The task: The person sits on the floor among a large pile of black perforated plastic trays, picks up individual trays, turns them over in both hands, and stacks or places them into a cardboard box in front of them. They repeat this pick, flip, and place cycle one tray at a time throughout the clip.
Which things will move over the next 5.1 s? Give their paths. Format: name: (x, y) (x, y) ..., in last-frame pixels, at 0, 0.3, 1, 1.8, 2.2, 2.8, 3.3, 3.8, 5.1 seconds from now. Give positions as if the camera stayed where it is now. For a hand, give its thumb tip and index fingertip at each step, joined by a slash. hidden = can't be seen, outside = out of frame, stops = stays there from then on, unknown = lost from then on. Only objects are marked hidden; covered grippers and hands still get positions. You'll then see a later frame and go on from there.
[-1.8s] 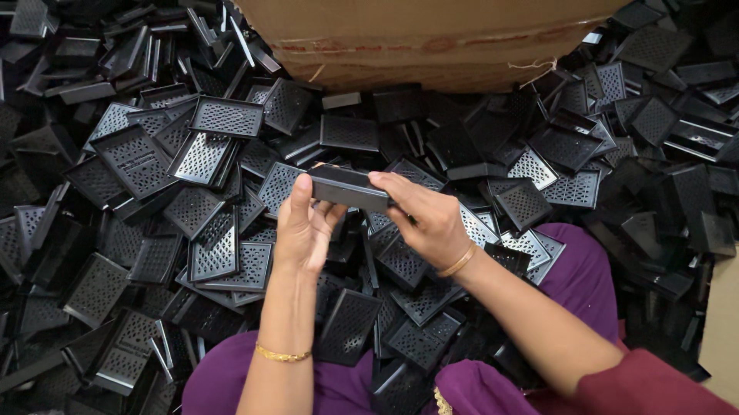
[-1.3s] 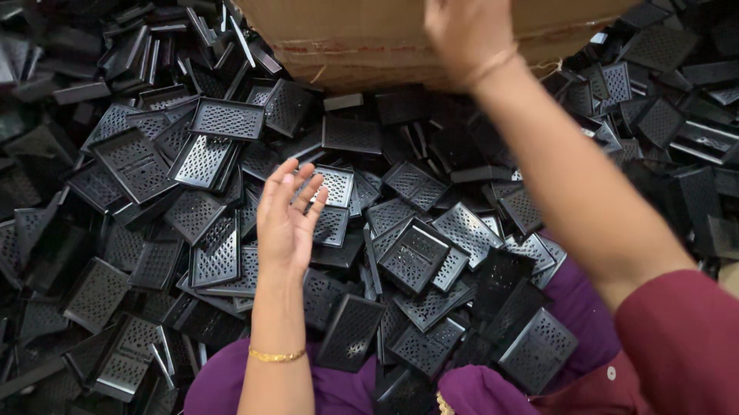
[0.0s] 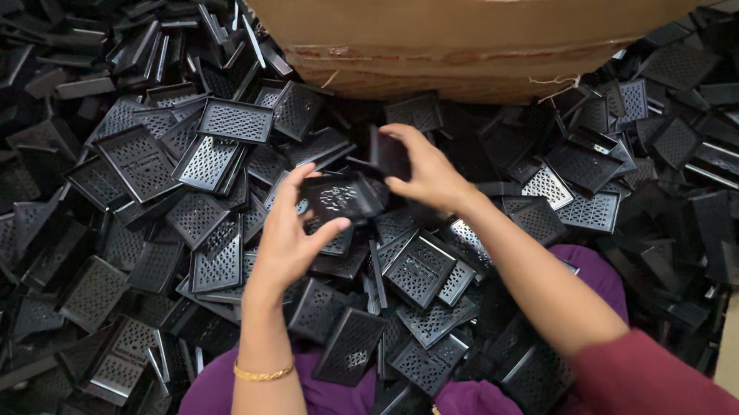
black perforated plastic tray: (341, 198) (356, 211) (366, 189) hidden hidden hidden hidden hidden hidden
black perforated plastic tray: (390, 154) (385, 211) (368, 205) hidden hidden hidden hidden hidden hidden
black perforated plastic tray: hidden hidden hidden hidden (351, 241) (339, 184) (356, 196) (350, 196) hidden
black perforated plastic tray: (236, 120) (236, 120) (236, 120) (262, 144) hidden hidden hidden hidden hidden
left hand: (348, 226)/(312, 164) (373, 243)/(354, 173) (328, 197)/(333, 173) (302, 177)/(287, 164) (370, 244)/(325, 200) (349, 195)/(343, 164) (357, 214)/(359, 172) (330, 185)/(331, 160) (371, 249)/(361, 230)
right hand: (385, 191)/(382, 134) (391, 241)/(373, 177) (400, 224)/(391, 170) unknown

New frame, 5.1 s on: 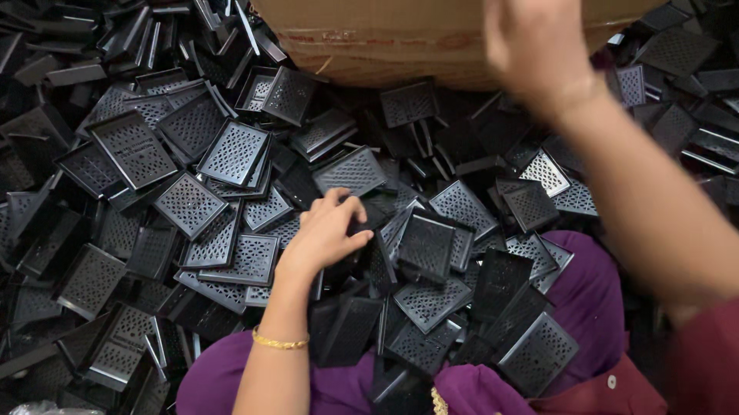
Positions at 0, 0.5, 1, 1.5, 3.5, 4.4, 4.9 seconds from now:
black perforated plastic tray: (367, 216) (344, 179) (309, 171) (337, 187) hidden hidden hidden
black perforated plastic tray: hidden (433, 161) (363, 208) (361, 193) hidden hidden hidden
black perforated plastic tray: hidden hidden hidden hidden (352, 175) (308, 191) (322, 193)
left hand: (368, 238)/(357, 219) (325, 181)/(330, 153) (292, 166)/(294, 133) (325, 176)/(322, 144) (356, 201)/(346, 187) (268, 168)/(308, 146) (283, 167)/(310, 138)
right hand: (502, 14)/(503, 17) (423, 177)/(436, 124) (361, 232)/(380, 186) (365, 223)/(372, 165) outside (345, 235)/(366, 210) (338, 232)/(350, 181)

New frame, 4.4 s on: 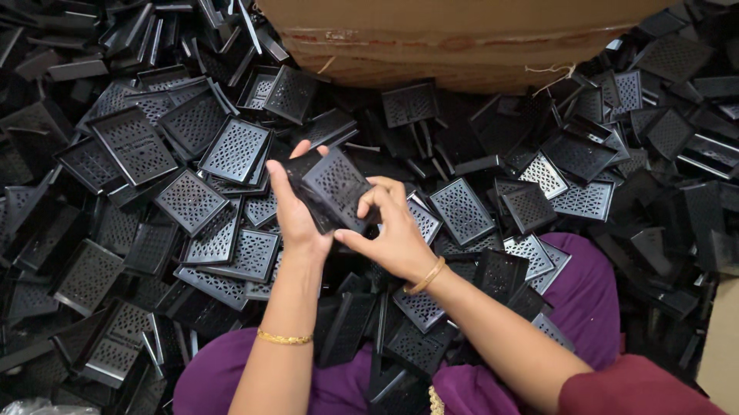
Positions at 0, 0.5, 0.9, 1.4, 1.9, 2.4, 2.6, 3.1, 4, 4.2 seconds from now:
black perforated plastic tray: (307, 190) (321, 192) (333, 202) (337, 194) hidden hidden hidden hidden hidden hidden
black perforated plastic tray: hidden hidden hidden hidden hidden (291, 176) (246, 188) (275, 185) (275, 189) (280, 189)
left hand: (268, 167)/(308, 145) (283, 165)/(310, 137) (306, 162)/(339, 156) (298, 153)/(304, 159) (351, 272)/(355, 249) (259, 163)/(261, 142) (205, 155)/(219, 145) (213, 165)/(247, 132) (214, 168)/(253, 127) (220, 166)/(260, 125)
right hand: (344, 235)/(365, 209) (337, 231)/(349, 181) (356, 223)/(348, 191) (359, 218)/(370, 206) (493, 21)/(492, 10) (336, 281)/(331, 254) (329, 274)/(329, 255) (341, 255)/(344, 223) (347, 278)/(311, 230) (373, 229)/(348, 170)

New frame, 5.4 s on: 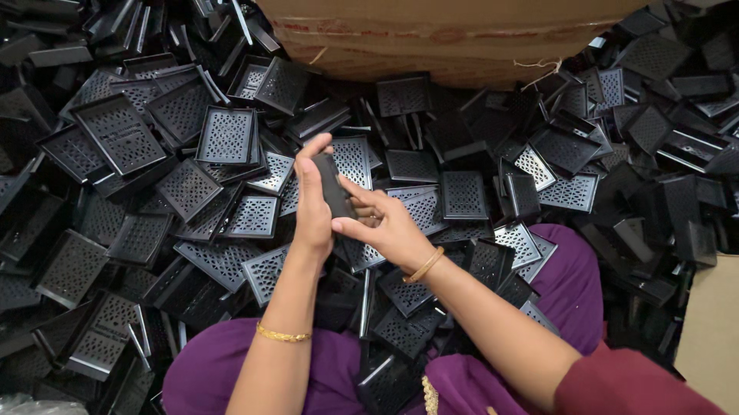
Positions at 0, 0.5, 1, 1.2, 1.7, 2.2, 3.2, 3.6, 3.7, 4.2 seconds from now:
black perforated plastic tray: (328, 187) (334, 207) hidden hidden hidden hidden hidden hidden hidden hidden
black perforated plastic tray: hidden hidden hidden (338, 198) (305, 196) (318, 194) (335, 205) (316, 208) (324, 206) (333, 193)
black perforated plastic tray: (411, 166) (411, 166) (411, 166) (405, 167) (403, 170) (402, 172) (347, 205) (325, 205) (333, 205) (342, 192)
left hand: (297, 162)/(324, 140) (294, 148)/(292, 174) (329, 281)/(325, 231) (331, 227)/(327, 199) (242, 153)/(281, 136) (263, 151)/(293, 133) (300, 159)/(344, 159) (269, 153)/(322, 182) (282, 152)/(322, 163) (302, 161)/(330, 141)
right hand: (338, 226)/(338, 176) (343, 225)/(362, 214) (446, 40)/(436, 49) (403, 162)/(392, 149) (416, 189)/(397, 156) (409, 191)/(405, 163) (345, 222)/(348, 186) (332, 237)/(331, 203) (334, 226)/(338, 191) (346, 193)/(352, 171)

